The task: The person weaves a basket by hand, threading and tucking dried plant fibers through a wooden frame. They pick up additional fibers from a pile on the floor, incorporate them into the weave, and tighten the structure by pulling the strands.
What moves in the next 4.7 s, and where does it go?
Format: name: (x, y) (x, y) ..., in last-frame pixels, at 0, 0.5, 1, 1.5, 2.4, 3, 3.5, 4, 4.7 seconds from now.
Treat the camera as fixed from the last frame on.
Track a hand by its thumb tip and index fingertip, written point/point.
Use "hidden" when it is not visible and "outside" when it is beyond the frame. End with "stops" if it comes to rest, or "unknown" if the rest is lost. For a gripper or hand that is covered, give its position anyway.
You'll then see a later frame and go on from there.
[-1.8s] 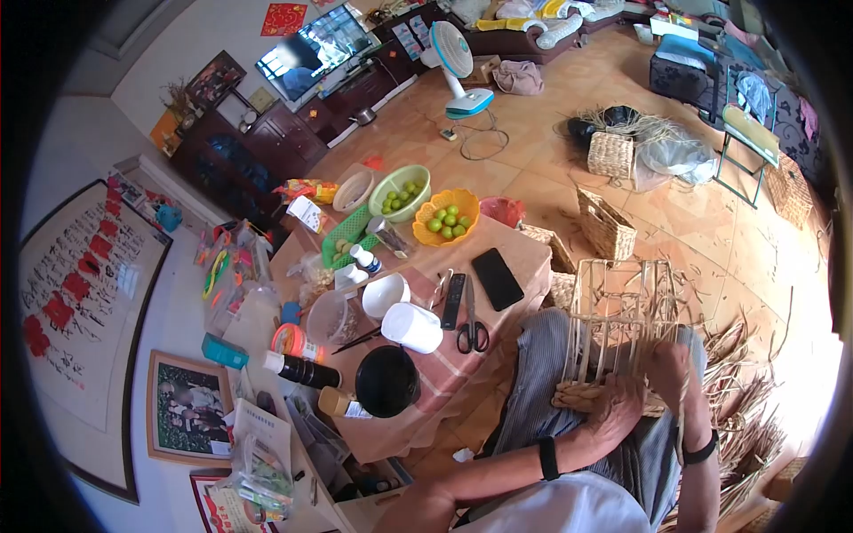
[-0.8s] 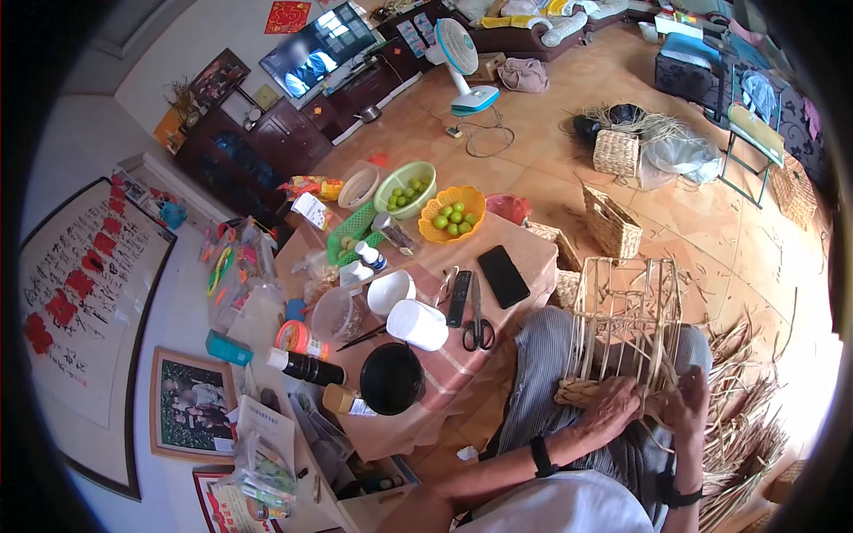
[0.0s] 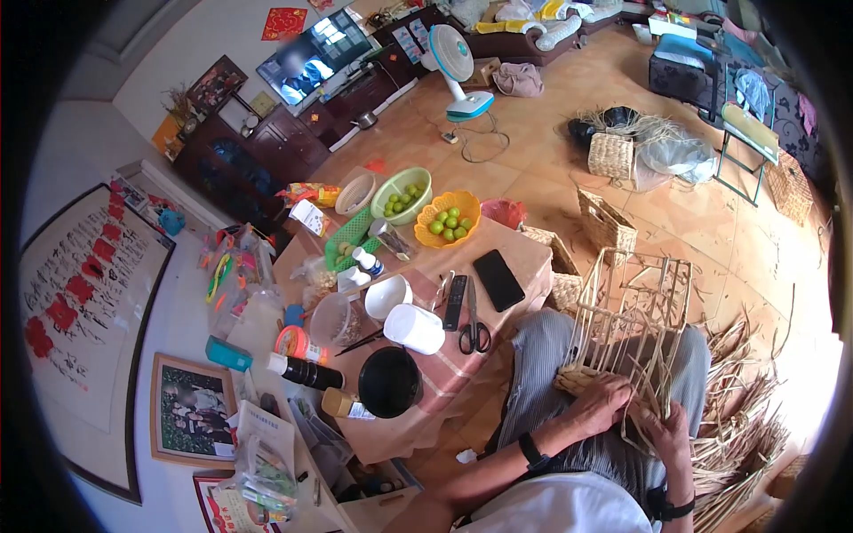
left hand: (622, 411)/(629, 396) (638, 401)/(629, 398) (629, 405)/(645, 386) (635, 396)/(642, 389) (634, 412)/(640, 394) (635, 402)/(642, 381) (631, 401)/(637, 376) (635, 400)/(640, 387) (632, 408)/(640, 392)
right hand: (645, 411)/(647, 397) (663, 415)/(662, 429) (747, 399)/(744, 389) (716, 465)/(698, 463) (693, 431)/(674, 438) (660, 372)/(664, 372) (665, 366)/(664, 372) (658, 375)/(661, 376) (675, 387)/(680, 371)

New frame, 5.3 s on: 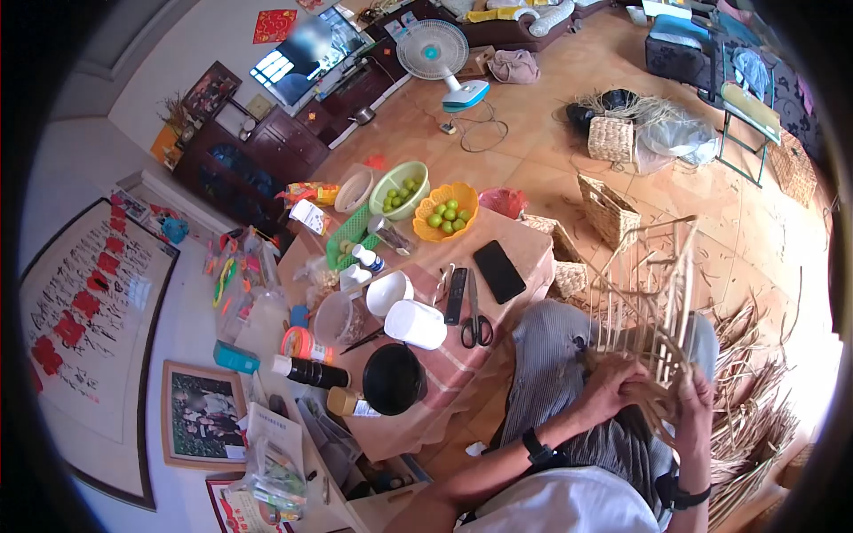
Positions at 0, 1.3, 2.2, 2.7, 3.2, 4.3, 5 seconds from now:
partly woven basket frame: (642, 317) (639, 341) (637, 336) (641, 330) (636, 326) (636, 338) (634, 346)
left hand: (637, 393)/(642, 375) (613, 401)/(629, 370) (618, 380)/(618, 369) (624, 393)/(626, 355) (610, 393)/(612, 382) (616, 381)/(606, 380) (610, 384)/(608, 385)
right hand: (687, 369)/(677, 387) (633, 450)/(648, 412) (730, 333)/(707, 350) (664, 345)/(657, 364) (628, 345)/(635, 350) (674, 350)/(675, 366) (682, 368)/(668, 376)

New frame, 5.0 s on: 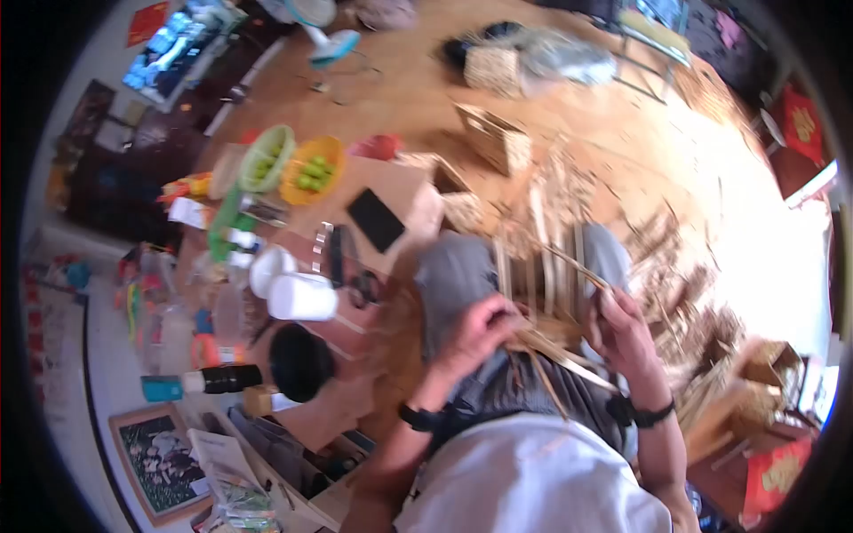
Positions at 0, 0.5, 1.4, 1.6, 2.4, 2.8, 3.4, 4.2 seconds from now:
partly woven basket frame: (540, 273) (530, 275) (515, 255) (509, 254) (502, 255) (499, 252) (494, 249) (484, 250)
loose bundle of dried fibers: (649, 253) (649, 253) (649, 253) (649, 253) (657, 255) (650, 255) (677, 236) (679, 235)
left hand: (521, 320)/(520, 321) (509, 322)/(511, 327) (500, 314)/(491, 323) (497, 315)/(487, 317) (489, 317)/(483, 316) (488, 320)/(479, 316) (479, 322)/(473, 313) (465, 322)/(456, 319)
right hand: (605, 289)/(590, 300) (609, 371)/(602, 390) (609, 337)/(611, 326) (609, 334)/(610, 325) (598, 327)/(602, 328) (582, 335)/(583, 330) (640, 305)/(642, 287) (626, 338)/(639, 335)

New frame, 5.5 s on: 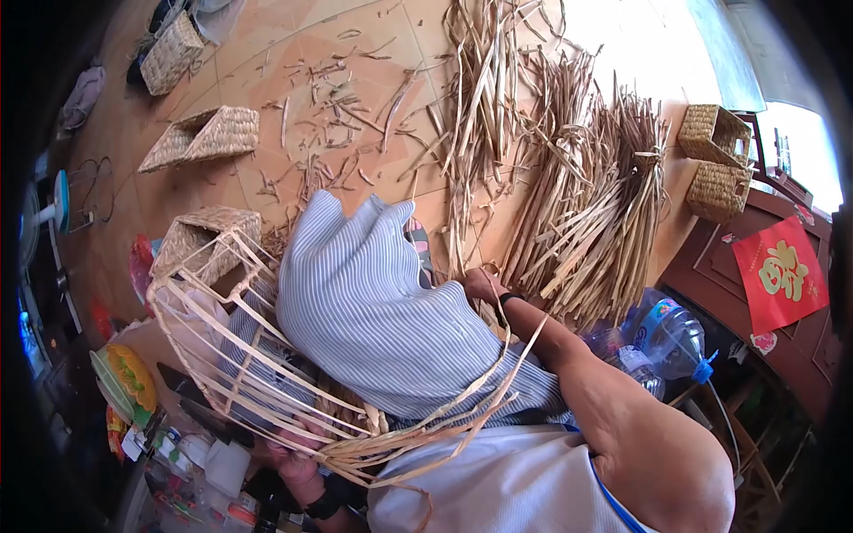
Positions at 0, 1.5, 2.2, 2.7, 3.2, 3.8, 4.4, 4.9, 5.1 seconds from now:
partly woven basket frame: (256, 349) (254, 350) (260, 350) (271, 375) (291, 408) (270, 493) (262, 495) (263, 459) (267, 438)
handful of dried fibers: (469, 260) (593, 98) (503, 132) hidden hidden hidden hidden hidden hidden
dried fiber strand: hidden hidden hidden hidden (656, 217) (358, 531) (326, 513) (332, 483) (331, 466)
left hand: (301, 459)/(286, 431) (295, 452)/(280, 431) (301, 454)/(295, 439) (306, 443)/(310, 431) (284, 443)/(295, 437) (339, 516)/(338, 509) (332, 500)/(311, 496) (318, 480)/(299, 479) (325, 455)/(315, 452)
right hand: (455, 297)/(465, 284) (597, 114)/(584, 123) (514, 192)/(513, 189) (506, 226)/(511, 242) (689, 318)/(649, 333) outside (346, 527)/outside (359, 478)/(334, 482) (350, 478)/(335, 477)

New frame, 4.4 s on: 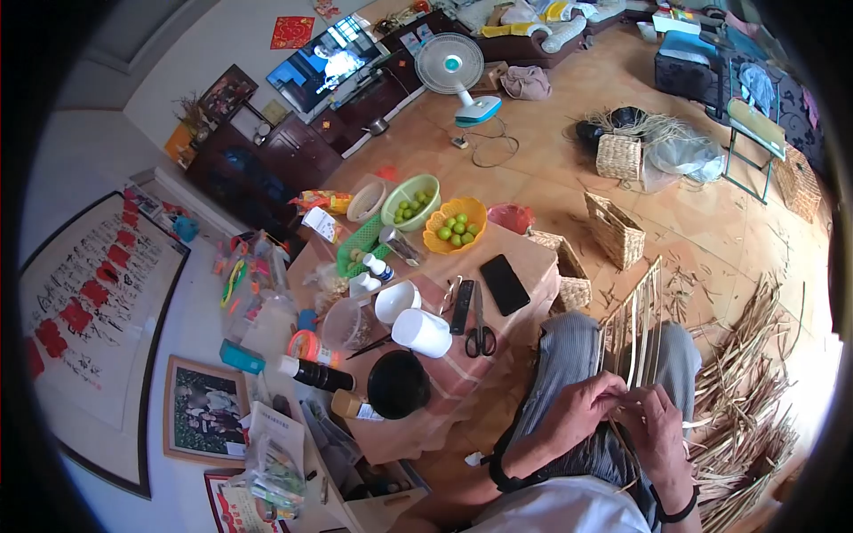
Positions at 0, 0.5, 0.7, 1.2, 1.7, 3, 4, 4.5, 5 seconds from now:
dried fiber strand: (626, 397) (623, 399) (614, 400) hidden hidden (620, 413) (637, 410) (646, 410) (648, 412)
left hand: (620, 402)/(619, 387) (609, 393)/(604, 381) (605, 397)/(606, 389) (604, 392)/(607, 384) (599, 395)/(601, 384) (606, 399)/(613, 390) (608, 404)/(618, 396) (607, 403)/(616, 396) (601, 411)/(615, 400)
right hand: (622, 416)/(630, 399) (647, 406)/(645, 391) (626, 410)/(627, 399) (622, 398)/(630, 397) (613, 394)/(619, 388) (628, 422)/(633, 417) (641, 432)/(659, 408) (615, 449)/(622, 430) (627, 428)/(616, 437)

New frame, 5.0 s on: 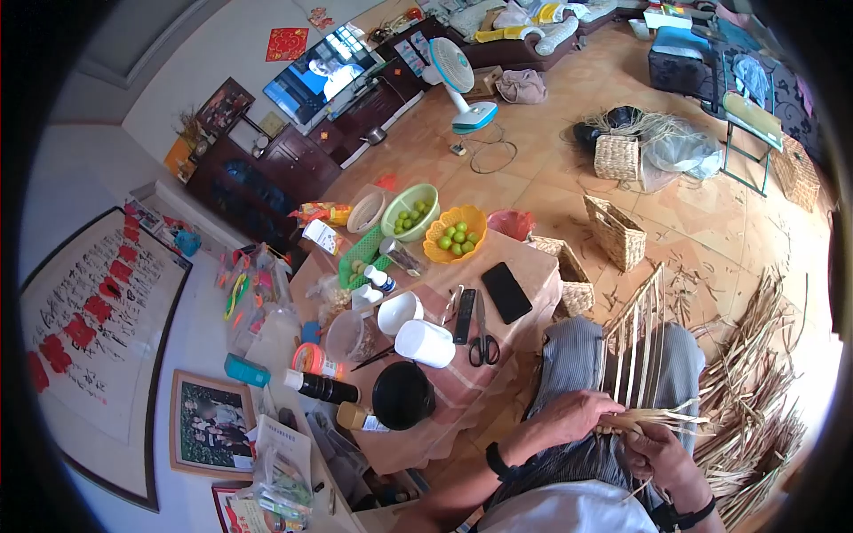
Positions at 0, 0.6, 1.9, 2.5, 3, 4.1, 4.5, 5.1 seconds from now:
dried fiber strand: (653, 416) (665, 413) (629, 355) (617, 351) (598, 329) (627, 363) (639, 377) (661, 421)
left hand: (606, 417)/(620, 405) (613, 414)/(613, 406) (613, 418)/(615, 393) (604, 420)/(613, 408) (606, 421)/(608, 412) (620, 425)/(626, 399) (601, 427)/(620, 380) (603, 387)/(609, 376)
right hand: (632, 434)/(621, 442) (707, 414)/(682, 429) (629, 368)/(633, 376) (631, 379)/(630, 373) (622, 364)/(628, 363) (674, 366)/(671, 371) (674, 395)/(662, 414) (679, 474)/(661, 478)

